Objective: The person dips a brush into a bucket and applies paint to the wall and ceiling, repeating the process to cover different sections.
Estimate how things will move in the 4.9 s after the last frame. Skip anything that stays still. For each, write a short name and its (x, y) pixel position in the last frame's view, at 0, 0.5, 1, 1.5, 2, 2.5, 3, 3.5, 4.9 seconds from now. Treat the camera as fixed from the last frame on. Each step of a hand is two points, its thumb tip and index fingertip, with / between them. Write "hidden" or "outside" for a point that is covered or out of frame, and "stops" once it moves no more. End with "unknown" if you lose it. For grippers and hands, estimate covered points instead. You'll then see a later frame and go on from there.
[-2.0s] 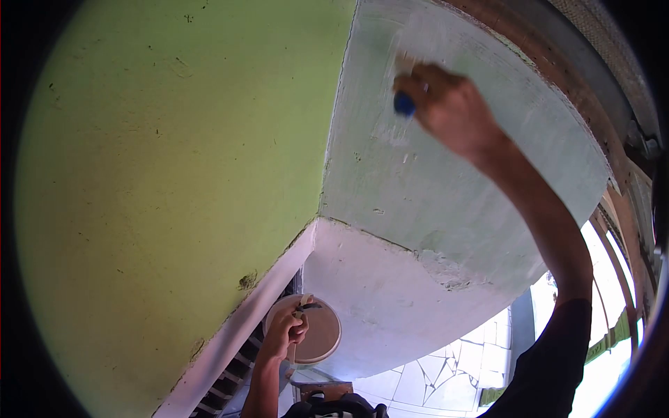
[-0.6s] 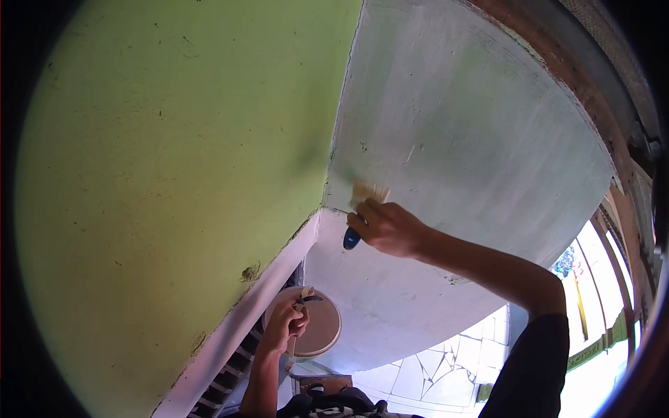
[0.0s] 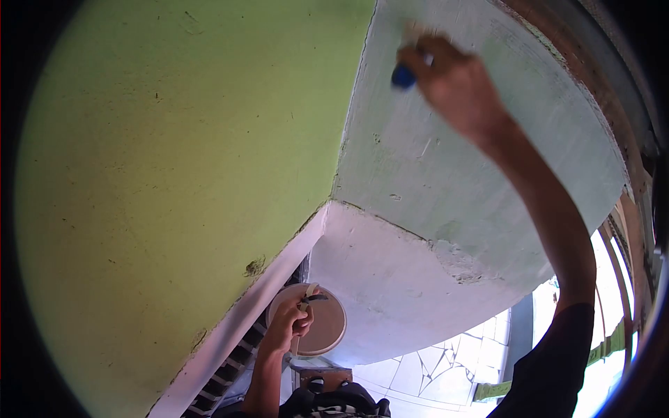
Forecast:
blue-handled paintbrush: (411, 54) (392, 183) (384, 233) (361, 217) (440, 19) (352, 227) (348, 236) (344, 245) (349, 175)
right hand: (427, 68)/(406, 56) (384, 181)/(386, 174) (390, 238)/(387, 232) (365, 235)/(359, 225) (444, 22)/(433, 3) (356, 239)/(347, 234) outside (350, 256)/(345, 249) (344, 179)/(358, 183)

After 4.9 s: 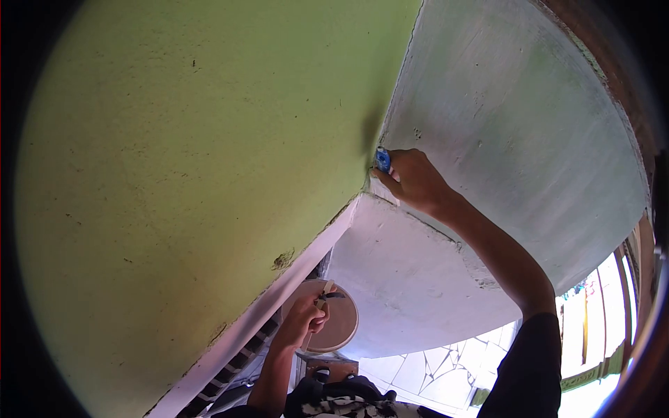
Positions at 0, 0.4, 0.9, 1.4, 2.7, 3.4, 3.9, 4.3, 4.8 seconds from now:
blue-handled paintbrush: (384, 170) (390, 176) (393, 172) (512, 79) (449, 139) (493, 34) (456, 53) (414, 125) (441, 1)
paint bucket: (320, 317) (321, 316) (325, 317) (335, 316) (352, 306) (359, 313) (348, 314) (343, 316) (341, 311)
left hand: (322, 311)/(335, 290) (321, 312)/(334, 290) (329, 309)/(341, 287) (336, 308)/(352, 288) (349, 298)/(363, 277) (358, 302)/(373, 282) (351, 305)/(366, 284) (344, 307)/(358, 285) (346, 301)/(356, 279)
right hand: (379, 174)/(391, 178) (385, 179)/(392, 178) (387, 177)/(399, 182) (504, 79)/(505, 72) (454, 141)/(448, 136) (495, 46)/(490, 39) (466, 58)/(456, 51) (421, 120)/(412, 118) (455, 13)/(442, 2)

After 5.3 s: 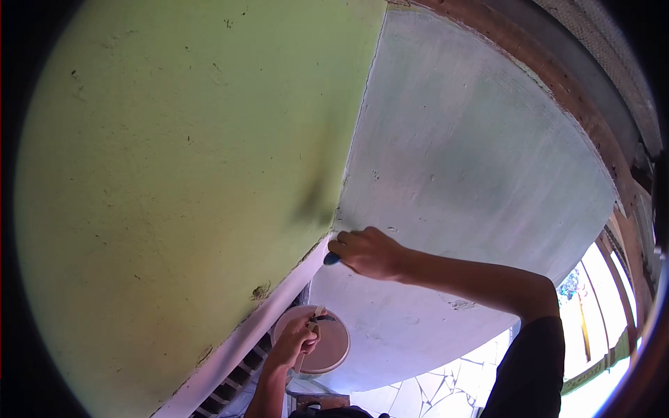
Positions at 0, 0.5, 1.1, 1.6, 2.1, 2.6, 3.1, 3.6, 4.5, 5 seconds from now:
blue-handled paintbrush: (336, 251) (386, 7) (342, 259) (387, 197) (444, 108) (395, 203) (508, 81) (450, 188) (555, 124) (539, 113)
paint bucket: (310, 341) (313, 340) (310, 342) (327, 339) (332, 339) (330, 343) (340, 343) (345, 340) (345, 347) (363, 341)
left hand: (313, 334)/(325, 313) (311, 332)/(325, 310) (310, 334)/(326, 314) (322, 330)/(339, 311) (331, 330)/(348, 311) (330, 336)/(347, 317) (340, 333)/(356, 315) (344, 333)/(359, 316) (345, 339)/(361, 319) (361, 331)/(375, 314)
right hand: (341, 253)/(337, 246) (406, 18)/(394, 6) (342, 261)/(341, 251) (438, 6)/outside (447, 121)/(438, 114) (391, 202)/(397, 203) (513, 83)/(505, 72) (441, 203)/(441, 198) (549, 134)/(560, 116) (538, 121)/(538, 110)

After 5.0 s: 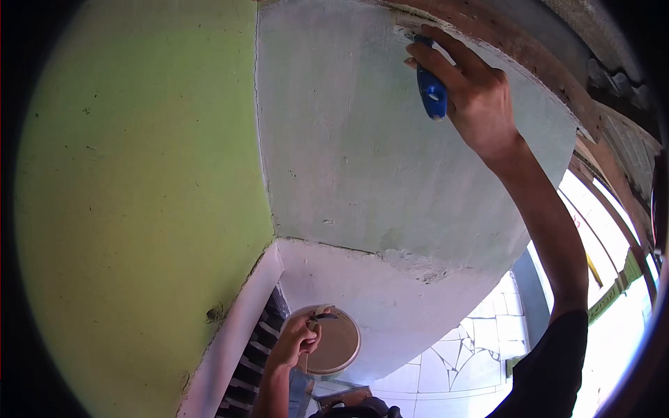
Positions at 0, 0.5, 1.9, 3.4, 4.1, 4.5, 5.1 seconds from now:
blue-handled paintbrush: (423, 57) (367, 264) (409, 335) (496, 108) (425, 285) (480, 144) (493, 182)
paint bucket: (321, 341) (315, 343) (329, 349) (322, 343) (323, 335) (327, 336) (336, 337)
left hand: (314, 332)/(329, 311) (308, 338)/(323, 316) (320, 340)/(334, 324) (314, 339)/(328, 319) (315, 331)/(329, 311) (317, 331)/(333, 311) (326, 330)/(340, 313)
right hand: (428, 67)/(418, 55) (367, 277)/(363, 270) (413, 335)/(413, 335) (500, 150)/(502, 116) (432, 310)/(432, 296) (514, 171)/(499, 148) (492, 229)/(498, 194)

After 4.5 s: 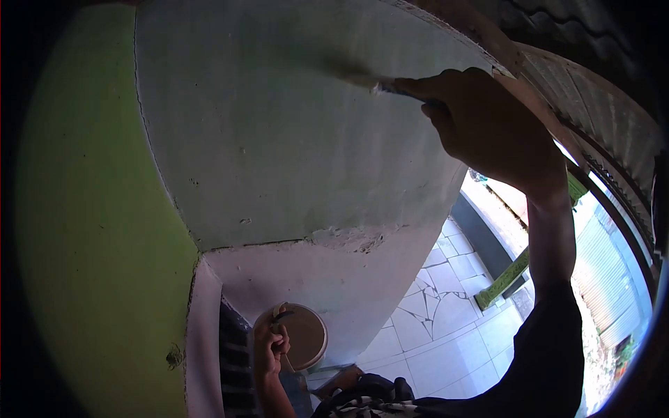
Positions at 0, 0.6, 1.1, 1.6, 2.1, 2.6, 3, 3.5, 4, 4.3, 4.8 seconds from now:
blue-handled paintbrush: (385, 86) (410, 128) (409, 178) (443, 187) (423, 308) (410, 299) (416, 276) (377, 284) (333, 298) (320, 295) (318, 294)
paint bucket: (290, 338) (299, 336) (311, 333) (316, 340) (319, 335) (344, 324) (349, 308) (342, 303) (340, 305) (339, 302) (339, 300)
left hand: (277, 337)/(285, 310) (286, 332)/(293, 310) (299, 326)/(307, 307) (301, 334)/(308, 315) (304, 332)/(307, 315) (323, 320)/(329, 310) (333, 316)/(336, 299) (329, 307)/(332, 283) (327, 306)/(327, 279) (326, 303)/(330, 275) (327, 302)/(330, 273)
right hand: (432, 106)/(409, 86) (423, 177)/(420, 139) (435, 180)/(428, 177) (469, 212)/(468, 194) (419, 302)/(420, 295) (434, 297)/(423, 297) (443, 281)/(432, 275) (391, 277)/(384, 272) (327, 303)/(312, 292) (320, 310)/(307, 304) (319, 315)/(314, 310)

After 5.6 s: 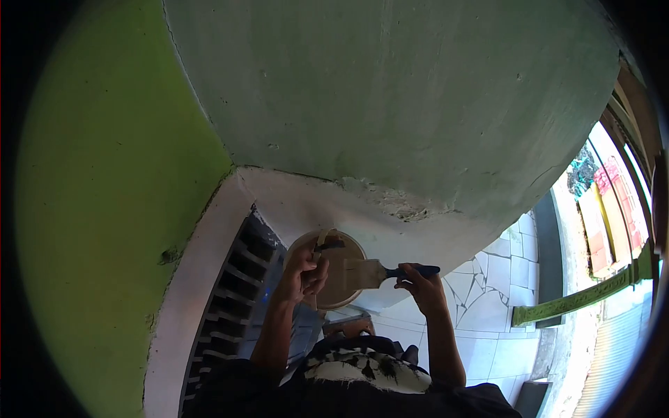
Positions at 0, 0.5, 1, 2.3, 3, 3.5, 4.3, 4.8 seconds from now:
blue-handled paintbrush: (385, 274) (376, 284) (385, 289) (610, 217) hidden hidden (527, 227) hidden
paint bucket: (326, 270) (339, 277) (347, 277) (364, 285) (346, 281) stops
left hand: (312, 261)/(337, 239) (322, 270)/(344, 251) (332, 270)/(351, 251) (339, 270)/(366, 248) (324, 268)/(349, 247) stops
right hand: (409, 266)/(404, 266) (394, 295)/(393, 285) (401, 300)/(400, 291) (605, 254)/(622, 237) (630, 129)/(636, 99) unknown

